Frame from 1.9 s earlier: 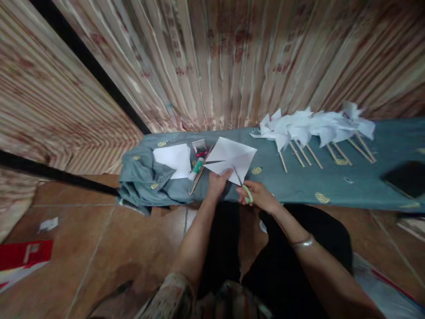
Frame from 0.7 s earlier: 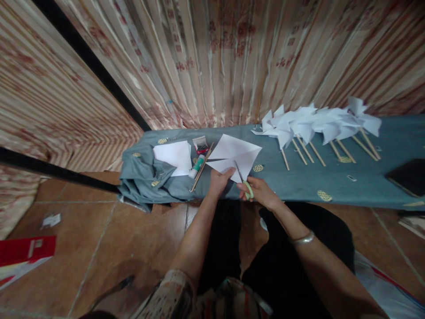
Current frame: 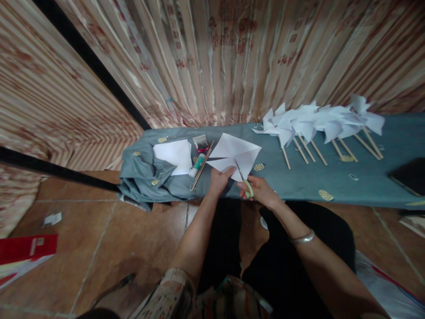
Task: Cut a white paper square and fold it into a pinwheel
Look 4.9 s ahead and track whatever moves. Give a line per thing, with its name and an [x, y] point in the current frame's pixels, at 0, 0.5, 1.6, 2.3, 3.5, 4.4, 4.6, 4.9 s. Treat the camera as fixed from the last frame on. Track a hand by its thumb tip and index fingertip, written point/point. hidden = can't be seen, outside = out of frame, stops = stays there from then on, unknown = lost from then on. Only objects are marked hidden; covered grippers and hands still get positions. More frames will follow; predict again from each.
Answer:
white paper square: [234, 157] [234, 157] [232, 155] [248, 163] [239, 149] stops
green-handled scissors: [245, 182] [245, 181] [256, 185] [292, 163] [261, 162] [258, 189] stops
left hand: [235, 168]/[231, 164] [235, 169]/[231, 164] [234, 166]/[230, 162] [242, 175]/[238, 171] [246, 163]/[239, 160] [238, 162]/[235, 160] stops
right hand: [234, 185]/[238, 187] [234, 185]/[239, 189] [249, 188]/[253, 196] [279, 162]/[279, 162] [249, 161]/[253, 160] [251, 188]/[248, 196] [249, 186]/[248, 195] [248, 184]/[247, 194]

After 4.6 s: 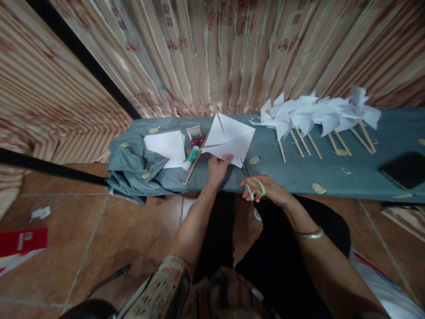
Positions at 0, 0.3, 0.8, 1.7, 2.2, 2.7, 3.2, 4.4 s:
green-handled scissors: [251, 182] [250, 182] [249, 181] [249, 182] [249, 182] [248, 181] [248, 179] [246, 174]
right hand: [244, 180]/[242, 189] [243, 178]/[241, 188] [241, 178]/[240, 187] [239, 180]/[243, 191] [237, 183]/[242, 190] [236, 181]/[242, 188] [236, 179]/[242, 186] [235, 174]/[241, 182]

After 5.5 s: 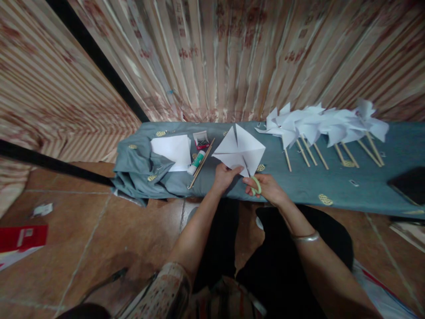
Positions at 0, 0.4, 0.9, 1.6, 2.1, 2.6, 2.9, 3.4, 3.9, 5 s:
white paper square: [240, 150] [240, 149] [241, 148] [240, 148] [236, 148] [250, 159] [250, 165] [253, 157] [236, 148] [223, 147]
green-handled scissors: [252, 180] [251, 180] [251, 179] [251, 179] [267, 181] [292, 165] [283, 166] [276, 164] [255, 163] [248, 188]
left hand: [243, 167]/[240, 167] [243, 167]/[240, 166] [243, 167]/[240, 166] [242, 167]/[240, 167] [239, 163]/[234, 160] [240, 167]/[238, 168] [239, 168]/[237, 171] [227, 152]/[237, 160] [239, 160]/[231, 156] [226, 156]/[222, 152]
right hand: [241, 180]/[247, 189] [240, 179]/[247, 189] [240, 179]/[246, 187] [240, 178]/[246, 187] [259, 179]/[258, 188] [278, 162]/[278, 162] [269, 168]/[271, 165] [262, 164]/[266, 164] [243, 161]/[246, 162] [239, 185]/[241, 198]

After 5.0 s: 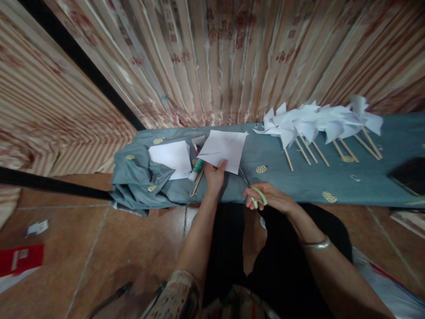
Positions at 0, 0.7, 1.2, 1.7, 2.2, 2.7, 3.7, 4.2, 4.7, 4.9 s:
white paper square: [223, 151] [229, 151] [230, 151] [229, 151] [231, 152] [229, 151] [233, 154] stops
green-handled scissors: [252, 191] [253, 190] [252, 190] [252, 190] [251, 190] [251, 190] [250, 186] [249, 184] stops
left hand: [227, 160]/[222, 156] [232, 161]/[227, 158] [232, 162]/[228, 159] [232, 162]/[228, 159] [233, 163]/[228, 159] [231, 162]/[227, 158] [234, 164]/[231, 161] stops
right hand: [243, 190]/[245, 202] [243, 188]/[247, 201] [243, 188]/[246, 201] [243, 188]/[245, 199] [242, 188]/[245, 200] [239, 191]/[248, 201] [239, 188]/[245, 196] [237, 185]/[244, 194] stops

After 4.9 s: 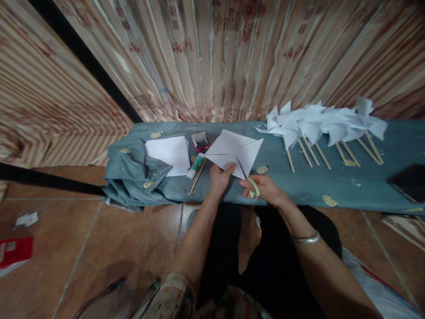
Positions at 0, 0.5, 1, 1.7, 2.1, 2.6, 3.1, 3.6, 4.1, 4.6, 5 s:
white paper square: [235, 152] [235, 153] [235, 154] [235, 154] [238, 156] [241, 160] [240, 159] [238, 159] [237, 158] [236, 159] [234, 159]
green-handled scissors: [249, 183] [249, 182] [248, 181] [249, 184] [279, 185] [290, 178] [291, 176] [292, 179] stops
left hand: [235, 164]/[232, 162] [236, 165]/[233, 163] [236, 165]/[233, 162] [236, 165]/[232, 162] [238, 166]/[234, 160] [235, 176]/[232, 170] [239, 179]/[237, 165] [240, 181]/[237, 166] [240, 180]/[237, 166] [240, 182]/[243, 167] [239, 184]/[240, 163]
right hand: [236, 183]/[244, 193] [236, 182]/[244, 190] [235, 181]/[244, 191] [235, 188]/[243, 188] [272, 189]/[278, 183] [286, 182]/[294, 179] [289, 178]/[295, 180] [256, 159]/[264, 146] [252, 152]/[268, 144] [253, 155]/[258, 145] [249, 158]/[249, 153]

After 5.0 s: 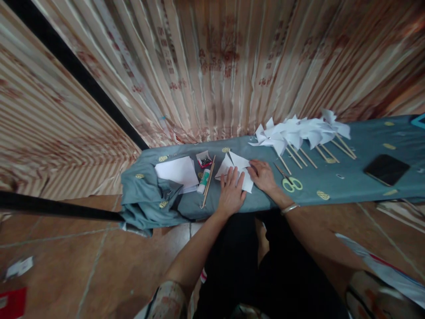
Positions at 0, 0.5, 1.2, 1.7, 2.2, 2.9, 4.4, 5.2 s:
white paper square: [236, 170] [237, 169] [237, 171] [237, 173] [246, 177] [246, 177] [238, 169] [234, 170]
green and white glue stick: [205, 178] [205, 178] [205, 178] [205, 179] [223, 179] [247, 160] stops
white glue stick cap: [201, 188] [201, 188] [201, 188] [200, 189] [217, 192] [202, 183] [204, 176] [204, 176]
left hand: [245, 191]/[243, 173] [244, 191]/[242, 179] [244, 191]/[243, 178] [204, 192]/[201, 186] [223, 191]/[220, 188] [207, 184]/[205, 177] [250, 189]/[246, 176] [251, 189]/[243, 175]
right hand: [249, 168]/[248, 163] [239, 170]/[234, 166] [240, 169]/[237, 161] [236, 167]/[234, 159] [228, 180]/[223, 178] [247, 159]/[247, 165] [244, 159]/[246, 161] [241, 165]/[244, 164]

